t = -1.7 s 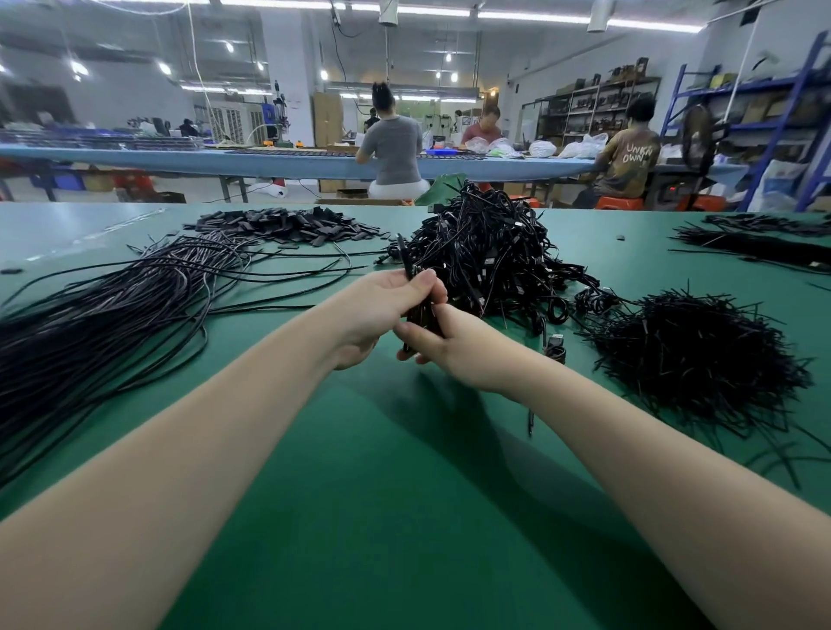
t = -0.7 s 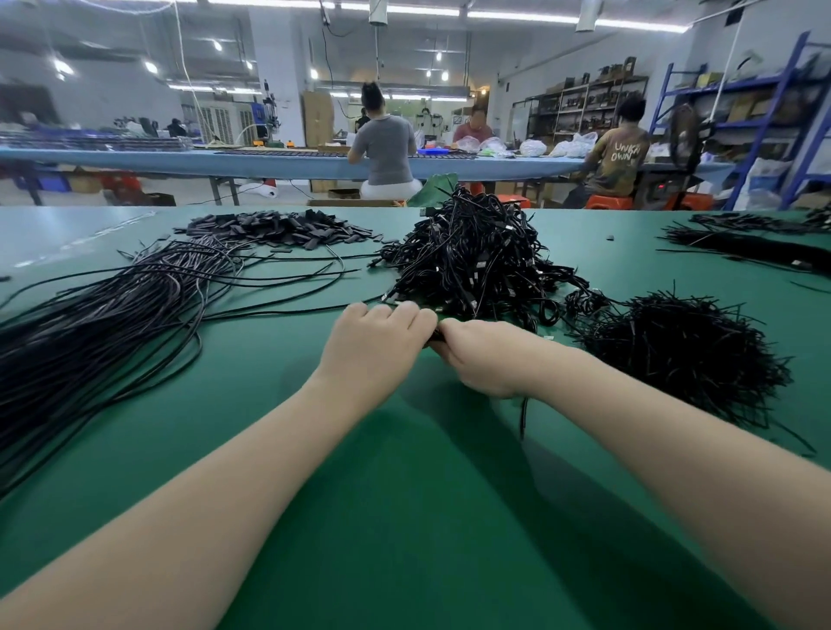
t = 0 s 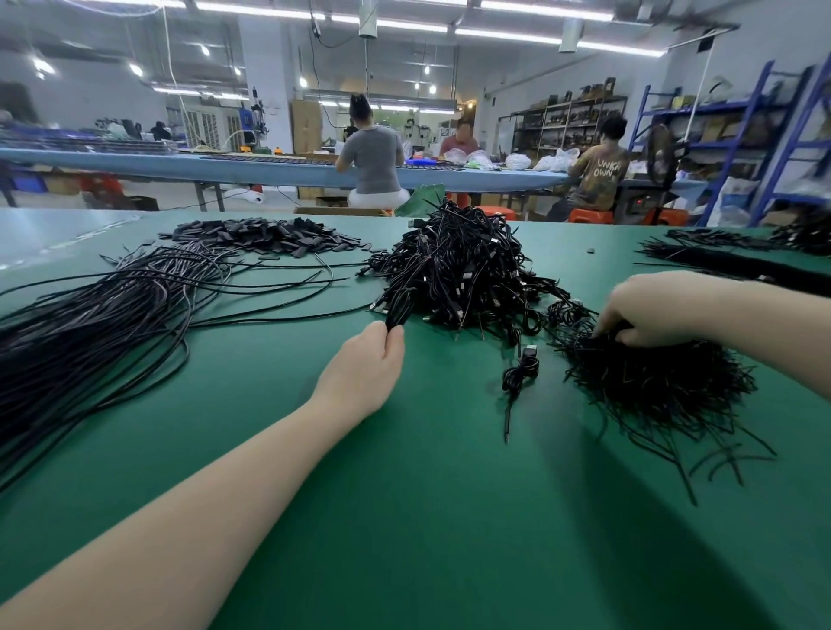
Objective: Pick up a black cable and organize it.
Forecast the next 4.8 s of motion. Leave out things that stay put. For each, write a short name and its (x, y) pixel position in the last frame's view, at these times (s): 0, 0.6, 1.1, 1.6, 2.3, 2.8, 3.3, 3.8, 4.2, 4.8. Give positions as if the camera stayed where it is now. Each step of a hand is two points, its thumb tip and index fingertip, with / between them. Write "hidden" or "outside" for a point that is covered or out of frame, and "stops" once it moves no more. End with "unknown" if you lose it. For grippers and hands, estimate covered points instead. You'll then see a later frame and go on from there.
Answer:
black USB cable: (396, 316) (392, 318) (397, 321) (408, 333) (447, 352) (399, 316) (399, 320) (397, 320) (386, 342) (397, 321)
black twist tie: hidden (585, 323) (419, 316) (414, 331) (436, 345) (403, 322) (403, 335) (400, 336) (400, 332) (403, 316)
left hand: (396, 323)/(380, 357) (395, 322)/(379, 354) (408, 326)/(393, 357) (418, 336)/(402, 359) (431, 357)/(410, 359) (398, 309)/(406, 334) (394, 312)/(394, 316) (395, 315)/(398, 326) (405, 332)/(391, 348) (398, 281)/(389, 310)
right hand: (616, 338)/(587, 340) (585, 323)/(584, 322) (423, 317)/(423, 316) (414, 319)/(413, 316) (430, 337)/(439, 333) (400, 319)/(407, 323) (403, 330)/(411, 334) (400, 333)/(400, 343) (430, 331)/(428, 337) (410, 320)/(413, 328)

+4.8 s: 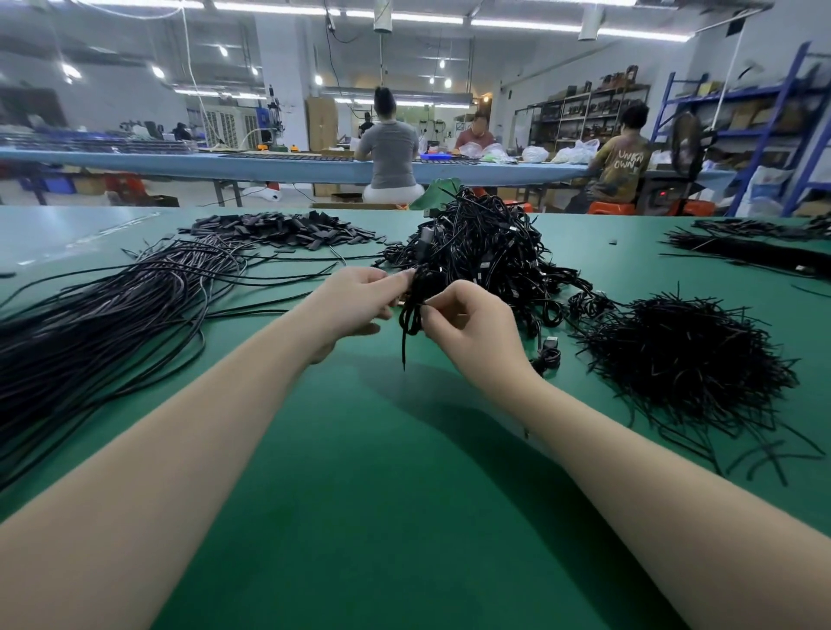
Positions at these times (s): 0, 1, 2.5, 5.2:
black USB cable: (413, 309) (415, 314) (409, 326) hidden
left hand: (414, 268)/(405, 298) (423, 292)/(413, 293) (413, 289)/(400, 291) (401, 17)/(404, 29)
right hand: (427, 308)/(430, 317) (436, 307)/(432, 310) (434, 315)/(424, 305) (394, 317)/(411, 281)

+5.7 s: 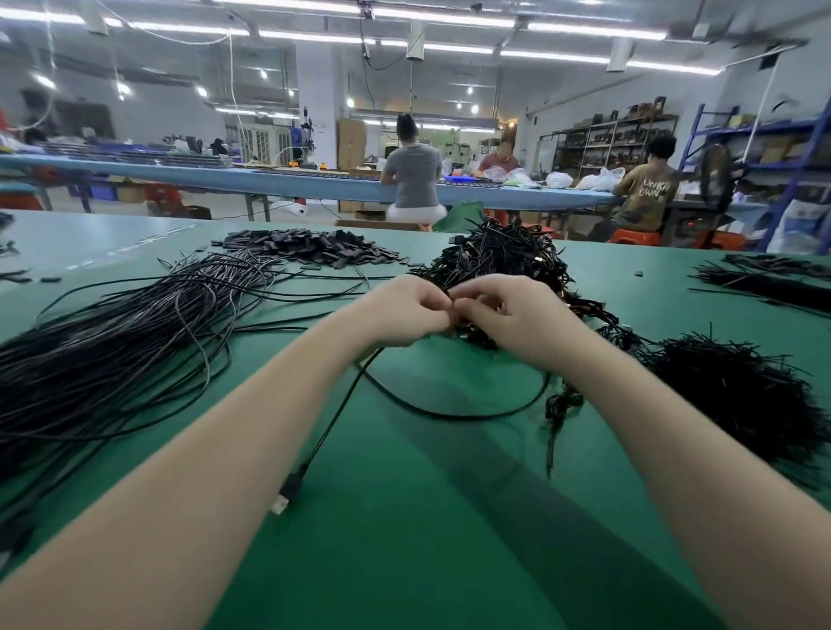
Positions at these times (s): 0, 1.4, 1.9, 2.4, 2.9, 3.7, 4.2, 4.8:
black USB cable: (435, 413) (423, 361) (407, 303) (400, 249) (416, 250) (451, 309) (448, 313) (448, 351)
left hand: (453, 320)/(456, 333) (442, 273)/(461, 333) (451, 265)/(461, 332) (448, 186)/(466, 237) (412, 182)/(452, 200) (467, 251)/(486, 293) (455, 266)/(475, 287) (401, 346)/(448, 308)
right hand: (457, 303)/(444, 299) (488, 231)/(499, 278) (481, 257)/(514, 298) (450, 325)/(473, 363) (428, 277)/(420, 312) (452, 289)/(448, 307) (416, 318)/(422, 331) (442, 357)/(456, 381)

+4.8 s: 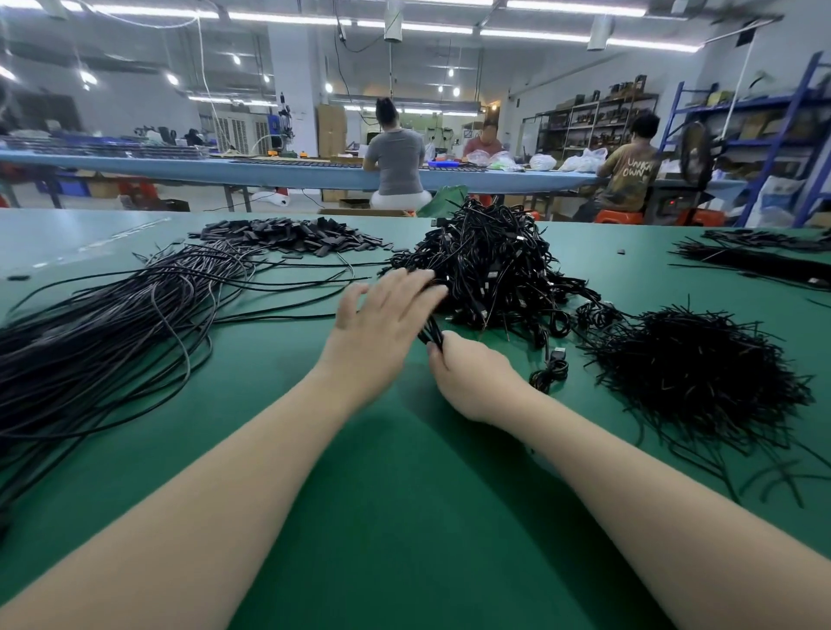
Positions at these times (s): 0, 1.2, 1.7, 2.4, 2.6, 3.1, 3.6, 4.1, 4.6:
black USB cable: (432, 333) (416, 315) (416, 316) (440, 339) (438, 335) (479, 353) (421, 309) (426, 319) (424, 319)
black twist tie: hidden hidden (533, 294) (442, 337) (442, 330) (464, 335) (433, 315) (432, 326) (431, 328)
left hand: (385, 329)/(431, 289) (417, 324)/(402, 354) (421, 326)/(407, 348) (446, 332)/(427, 347) (438, 330)/(417, 351) (466, 356)/(446, 341) (428, 303)/(424, 308) (426, 310)/(429, 312) (426, 308)/(430, 314)
right hand: (427, 339)/(441, 361) (597, 352)/(615, 342) (531, 292)/(532, 298) (448, 326)/(437, 325) (444, 323)/(434, 322) (462, 330)/(461, 318) (432, 310)/(463, 317) (426, 319)/(423, 332) (426, 324)/(429, 330)

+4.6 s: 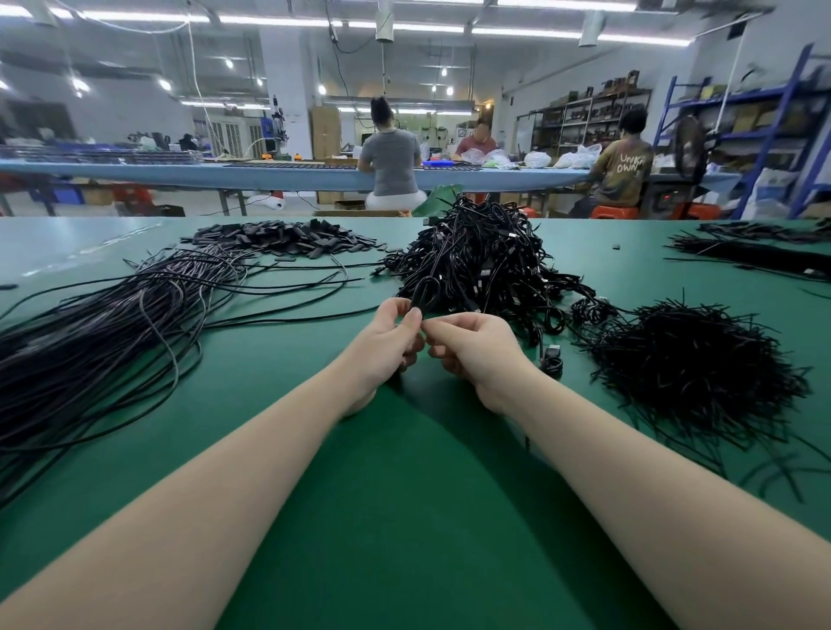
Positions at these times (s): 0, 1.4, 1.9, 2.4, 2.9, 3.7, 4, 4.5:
black USB cable: (415, 318) (414, 329) (393, 344) (414, 343) (405, 344) (404, 338) (389, 339) (420, 336)
black twist tie: (422, 327) (430, 325) (412, 325) (419, 320) (417, 322) (415, 321) (404, 329) (425, 312)
left hand: (417, 308)/(421, 313) (426, 342)/(432, 319) (409, 307)/(397, 308) (414, 349)/(425, 312) (410, 313)/(391, 293) (412, 318)/(415, 304) (396, 328)/(403, 316) (424, 338)/(427, 315)
right hand: (418, 324)/(420, 330) (435, 327)/(433, 331) (420, 329)/(420, 335) (429, 324)/(419, 318) (428, 318)/(423, 323) (434, 324)/(432, 330) (420, 327)/(419, 332) (437, 310)/(432, 314)

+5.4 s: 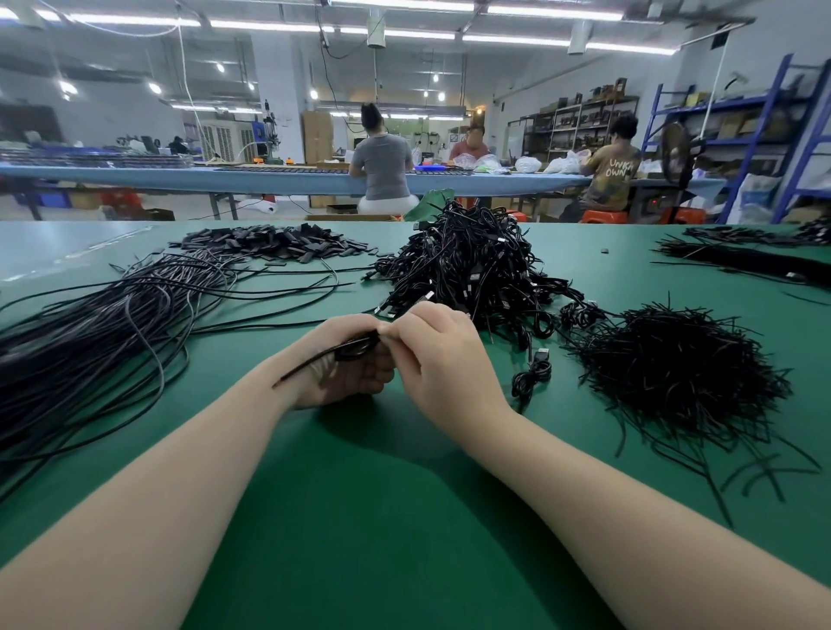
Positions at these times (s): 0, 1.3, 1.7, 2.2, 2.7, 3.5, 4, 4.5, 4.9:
black USB cable: hidden hidden (139, 400) (104, 434) (261, 127) (404, 312) (365, 318) (329, 333) (357, 351)
left hand: (393, 335)/(384, 349) (183, 350)/(166, 332) (100, 409)/(77, 412) (97, 447)/(47, 454) (248, 57)/(238, 85) (396, 323)/(397, 327) (357, 273)/(379, 290) (327, 236)/(341, 253) (389, 310)/(411, 362)
right hand: (396, 330)/(399, 336) (385, 364)/(389, 359) (383, 365)/(384, 359) (384, 366)/(382, 364) (385, 352)/(399, 308) (447, 302)/(440, 297) (378, 330)/(372, 338) (349, 366)/(337, 374) (391, 298)/(407, 342)

